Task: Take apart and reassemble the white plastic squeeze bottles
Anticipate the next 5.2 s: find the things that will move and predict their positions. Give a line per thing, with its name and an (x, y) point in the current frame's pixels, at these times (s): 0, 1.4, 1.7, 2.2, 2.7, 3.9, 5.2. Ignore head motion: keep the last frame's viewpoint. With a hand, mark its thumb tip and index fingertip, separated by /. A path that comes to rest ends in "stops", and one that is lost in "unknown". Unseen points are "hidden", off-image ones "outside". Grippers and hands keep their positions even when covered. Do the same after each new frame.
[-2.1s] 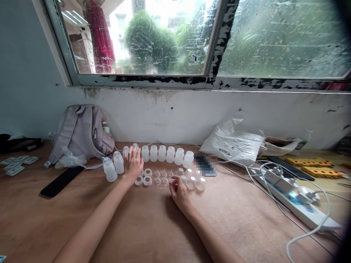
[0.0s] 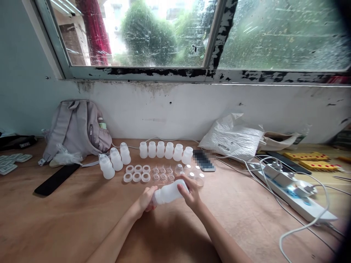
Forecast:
white plastic bottle body: (172, 191) hidden (170, 178) (164, 193) (151, 197) (153, 181) (135, 153)
clear dome bottle cap: (151, 199) (187, 190) hidden hidden hidden hidden (187, 189)
white screw collar with nipple: (157, 197) hidden (157, 169) (174, 186) (162, 179) (167, 185) (164, 191)
left hand: (158, 186)/(160, 200) (188, 196)/(182, 183) (167, 178)/(170, 174) (167, 202)/(164, 188) (151, 190)/(166, 195) (156, 187)/(151, 172) (140, 147)/(138, 144)

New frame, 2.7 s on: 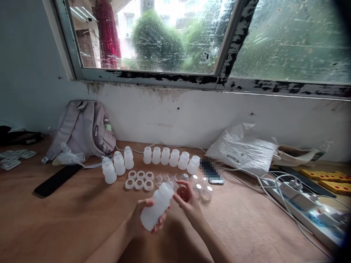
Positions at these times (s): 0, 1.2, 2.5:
white plastic bottle body: (154, 210) (156, 191) (138, 157)
white screw collar with nipple: (167, 190) (172, 197) (168, 203)
left hand: (155, 202)/(170, 209) (159, 198)/(154, 180) (144, 151)/(142, 148)
right hand: (176, 193)/(176, 184) (176, 191)/(173, 190) (168, 204)/(166, 200)

